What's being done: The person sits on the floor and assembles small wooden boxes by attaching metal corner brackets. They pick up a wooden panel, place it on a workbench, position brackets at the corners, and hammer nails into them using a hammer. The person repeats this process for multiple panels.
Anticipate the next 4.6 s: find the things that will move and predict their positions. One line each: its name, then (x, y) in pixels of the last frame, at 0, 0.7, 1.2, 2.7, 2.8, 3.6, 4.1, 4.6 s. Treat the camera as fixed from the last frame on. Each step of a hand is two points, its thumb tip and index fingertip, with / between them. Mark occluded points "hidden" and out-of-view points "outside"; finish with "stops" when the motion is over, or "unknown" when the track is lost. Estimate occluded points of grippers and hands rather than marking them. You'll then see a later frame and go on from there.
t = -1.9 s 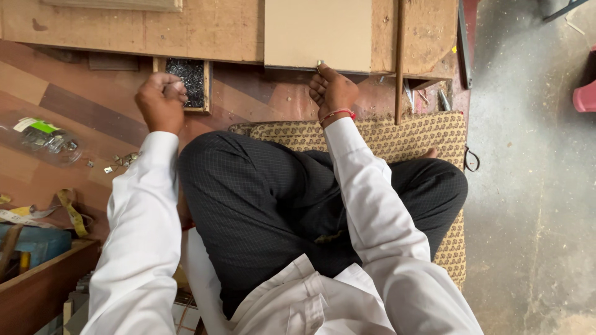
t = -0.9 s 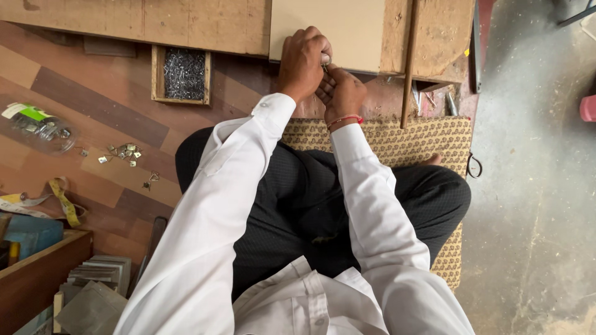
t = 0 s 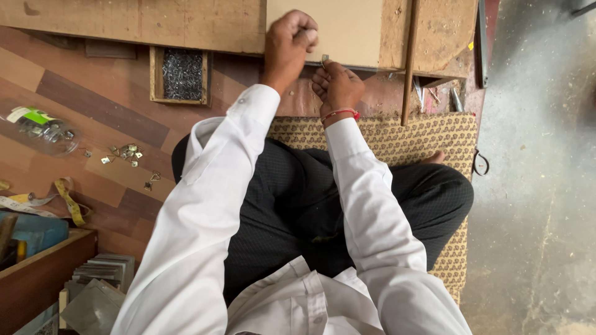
wooden-handled hammer: (411, 51) (411, 51) (411, 51) (352, 100) (359, 93) (350, 104) (349, 101) (380, 108)
left hand: (317, 37)/(317, 35) (321, 53)/(323, 57) (324, 52)/(324, 57) (324, 50)/(323, 56) (324, 50)/(323, 56) (321, 49)/(324, 53) (321, 49)/(326, 53) (190, 69)/(191, 63)
right hand: (330, 60)/(326, 64) (333, 61)/(327, 64) (336, 61)/(328, 62) (354, 157)/(365, 137) (353, 158)/(364, 137) (358, 153)/(368, 132) (359, 154)/(368, 133) (376, 138)/(374, 120)

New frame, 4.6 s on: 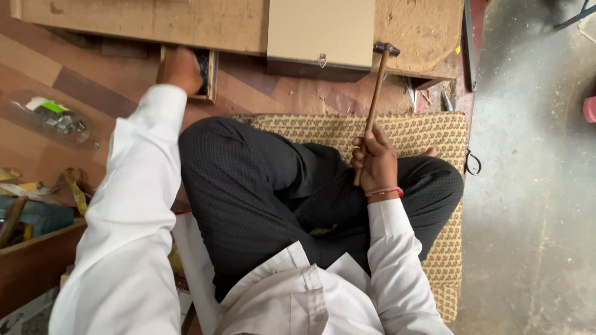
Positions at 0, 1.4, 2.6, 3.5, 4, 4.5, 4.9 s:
wooden-handled hammer: (374, 107) (376, 95) (370, 112) (354, 100) (364, 89) (360, 91) (353, 104)
small metal hanger bracket: (322, 61) (322, 59) (324, 62) (323, 60) (318, 63) (311, 66) (311, 66)
left hand: (196, 72)/(197, 66) (305, 45)/(308, 45) (322, 59)/(324, 62) (325, 56)/(326, 59) (321, 57)/(324, 53) (314, 54)/(320, 52) (313, 61)/(318, 61)
right hand: (370, 135)/(369, 119) (325, 67)/(321, 74) (365, 133)/(362, 126) (349, 146)/(358, 125) (357, 149)/(367, 126) (356, 146)/(362, 123) (350, 150)/(359, 128)

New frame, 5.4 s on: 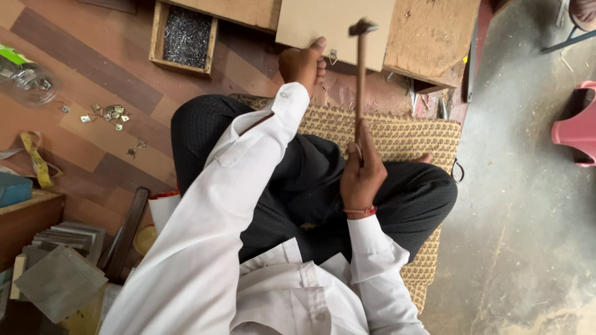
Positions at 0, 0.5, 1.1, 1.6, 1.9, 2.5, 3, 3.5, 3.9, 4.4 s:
wooden-handled hammer: (360, 93) (351, 97) (357, 96) (403, 107) (404, 108) (369, 100) (349, 101) (349, 101) (352, 91) (369, 80)
beige wooden panel: (335, 24) (340, 13) (340, 11) (338, 4) outside (318, 5) (328, 10) (332, 12) (336, 10) (333, 17)
left hand: (323, 38)/(321, 54) (325, 39)/(322, 56) (324, 40)/(323, 56) (322, 26)/(318, 38) (336, 16)/(334, 7) (299, 39)/(295, 47) (307, 31)/(274, 31) (312, 29)/(270, 9) stops
right hand: (353, 144)/(365, 122) (350, 146)/(359, 125) (351, 145)/(361, 124) (389, 131)/(399, 113) (387, 129)/(400, 114) (354, 134)/(367, 115) (347, 138)/(357, 117) (350, 139)/(359, 117) (364, 135)/(366, 110) (364, 131)/(375, 108)

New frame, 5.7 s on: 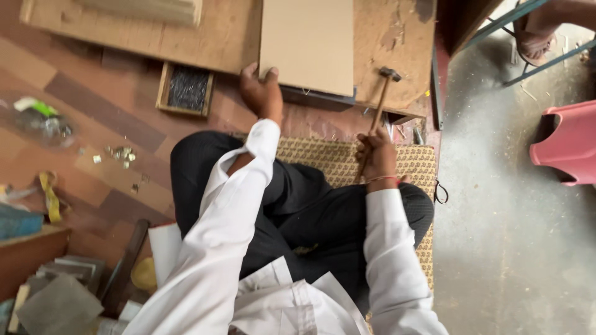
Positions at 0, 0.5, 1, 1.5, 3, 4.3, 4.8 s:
beige wooden panel: (307, 42) (331, 26) outside outside hidden hidden hidden
beige wooden panel: hidden outside outside outside outside outside (321, 40)
left hand: (275, 70)/(264, 70) (301, 83)/(297, 63) outside outside outside (253, 30)/(253, 16) (273, 85)/(275, 58)
right hand: (371, 137)/(373, 124) (396, 113)/(406, 106) (390, 116)/(387, 107) (379, 111)/(375, 104) (372, 128)/(366, 122) (376, 112)/(378, 107) (350, 112)/(363, 98)

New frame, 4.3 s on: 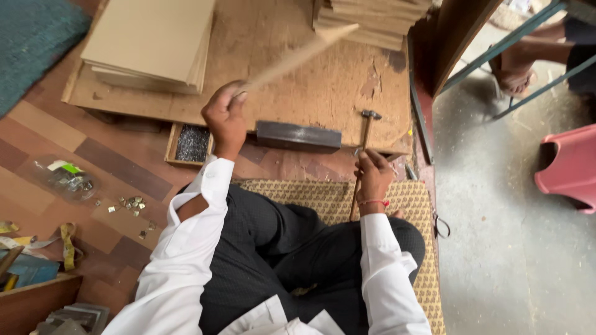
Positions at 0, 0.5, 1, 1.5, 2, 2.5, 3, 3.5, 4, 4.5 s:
beige wooden panel: (293, 60) (301, 97) (303, 102) (303, 103) (301, 89) (273, 36) (350, 139) (331, 98) (317, 82) (308, 94)
left hand: (242, 94)/(241, 83) (266, 136)/(266, 114) (263, 131)/(262, 121) (271, 134)/(266, 123) (258, 108)/(264, 106) (253, 108)/(268, 104) (266, 126)/(275, 126) (257, 97)/(260, 107) (282, 113)/(290, 111) (306, 142)/(304, 128)
right hand: (363, 154)/(366, 148) (339, 155)/(351, 141) (338, 141)/(338, 137) (333, 146)/(340, 137) (354, 133)/(358, 121) (345, 131)/(339, 122) (392, 132)/(403, 119) (379, 126)/(372, 126) (348, 142)/(348, 122) (324, 141)/(329, 133)

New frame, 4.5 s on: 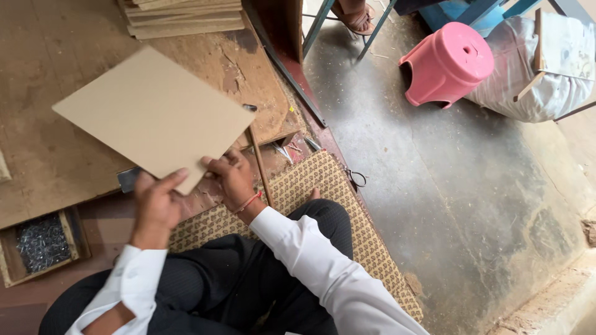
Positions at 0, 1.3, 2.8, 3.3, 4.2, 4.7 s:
beige wooden panel: (154, 116) (155, 121) (153, 131) stops
left hand: (182, 170)/(174, 154) (139, 184)/(117, 171) (302, 309)/(298, 274) outside outside (130, 312)/(131, 304)
right hand: (203, 157)/(206, 145) (208, 155)/(210, 144) outside (252, 218)/(253, 203) (248, 224)/(249, 211) (214, 279)/(208, 259)

